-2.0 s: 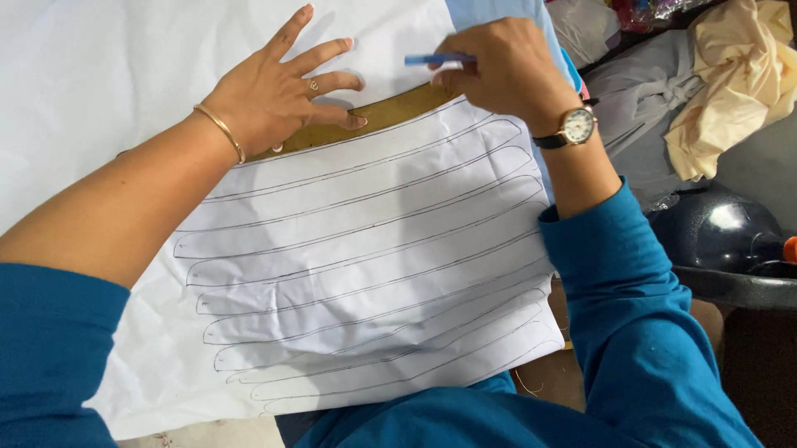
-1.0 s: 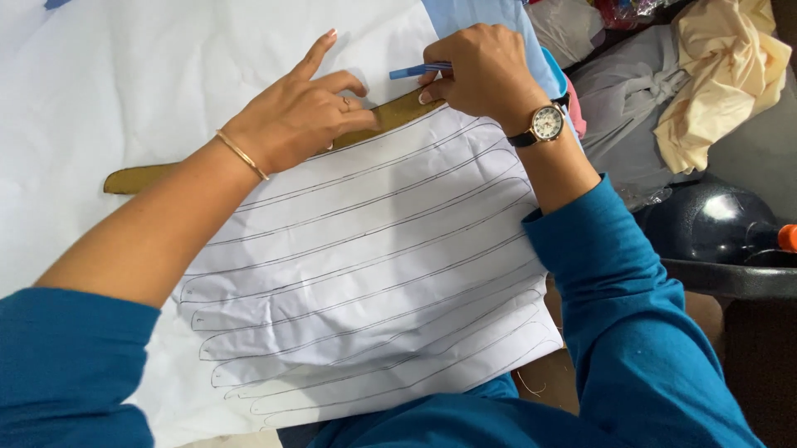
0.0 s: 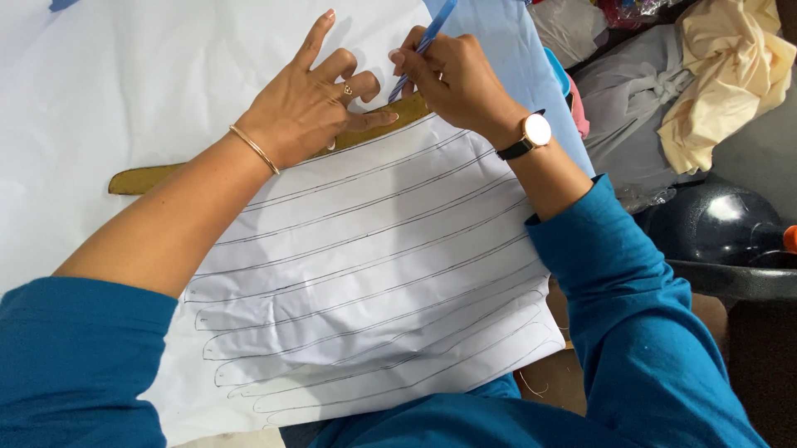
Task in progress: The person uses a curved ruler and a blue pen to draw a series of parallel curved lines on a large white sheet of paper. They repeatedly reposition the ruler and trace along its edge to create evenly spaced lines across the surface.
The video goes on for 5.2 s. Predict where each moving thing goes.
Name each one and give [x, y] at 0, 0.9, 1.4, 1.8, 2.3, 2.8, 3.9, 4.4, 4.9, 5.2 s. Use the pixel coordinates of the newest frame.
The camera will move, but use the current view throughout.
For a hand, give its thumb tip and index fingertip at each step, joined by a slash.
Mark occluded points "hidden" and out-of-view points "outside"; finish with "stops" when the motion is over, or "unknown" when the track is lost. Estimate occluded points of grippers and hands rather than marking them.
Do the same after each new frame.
blue pen: [423, 46] [443, 37] [449, 34] [443, 35] [440, 39] [445, 41] [431, 49] [423, 54] [447, 42] [440, 47]
right hand: [395, 54]/[410, 84] [415, 51]/[443, 68] [427, 48]/[446, 59] [424, 52]/[462, 68] [423, 54]/[445, 59] [431, 51]/[448, 54] [406, 55]/[429, 78] [399, 59]/[413, 82] [434, 47]/[448, 52] [430, 60]/[453, 65]

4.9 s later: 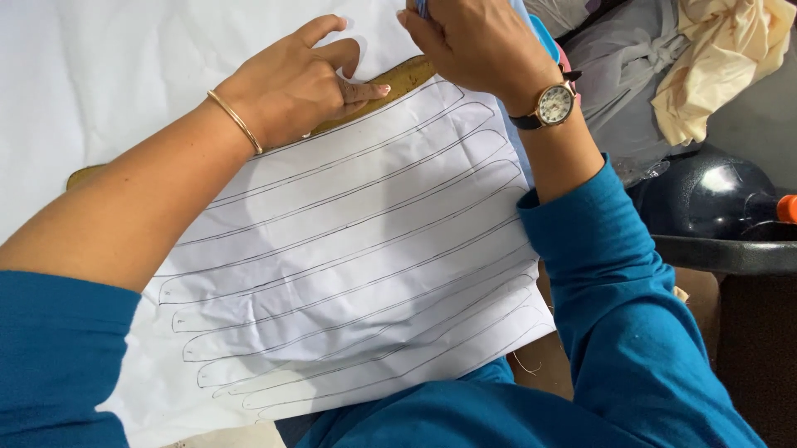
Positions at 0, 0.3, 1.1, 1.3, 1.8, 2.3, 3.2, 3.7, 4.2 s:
brown curved ruler: [263, 134] [261, 134] [261, 135] [261, 134] [259, 134] [262, 134] [260, 135] [256, 135] [193, 79]
blue pen: [422, 9] [414, 15] [411, 19] [417, 17] [407, 20] [394, 40] [390, 55] [432, 24] hidden
left hand: [322, 91]/[388, 90] [319, 90]/[384, 92] [316, 94]/[384, 94] [318, 91]/[383, 90] [318, 95]/[383, 93] [321, 94]/[392, 90] [331, 93]/[371, 97] [318, 96]/[381, 92] [190, 89]/[224, 29]
right hand: [407, 15]/[424, 20] [404, 30]/[430, 35] [402, 35]/[430, 38] [405, 31]/[430, 36] [402, 38]/[433, 41] [369, 60]/[409, 76] [364, 78]/[383, 85] [405, 23]/[425, 35] unknown

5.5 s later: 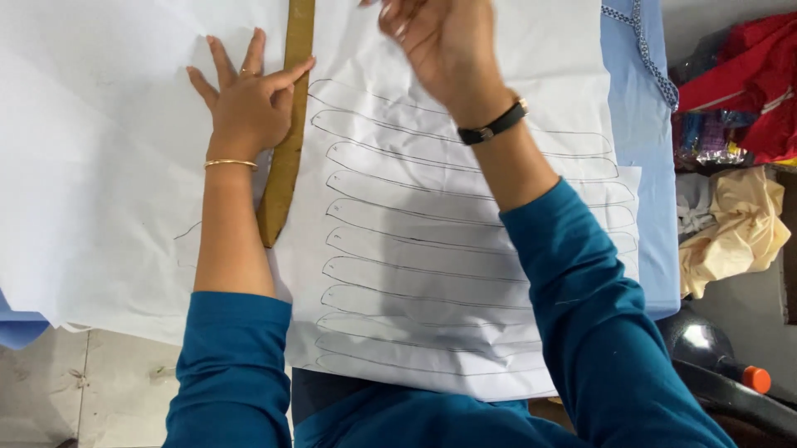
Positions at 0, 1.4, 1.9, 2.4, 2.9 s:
brown curved ruler: [295, 93] [290, 98] [289, 97] [294, 93] [304, 77]
blue pen: [389, 7] [356, 58] [359, 58] [375, 42] [562, 120]
left hand: [284, 88]/[312, 63] [305, 96]/[289, 47] [306, 96]/[288, 46] [314, 98]/[278, 36] [316, 97]/[288, 44]
right hand: outside [328, 78]/[324, 80] [327, 75]/[325, 79] [350, 57]/[342, 60] [536, 113]/[561, 81]

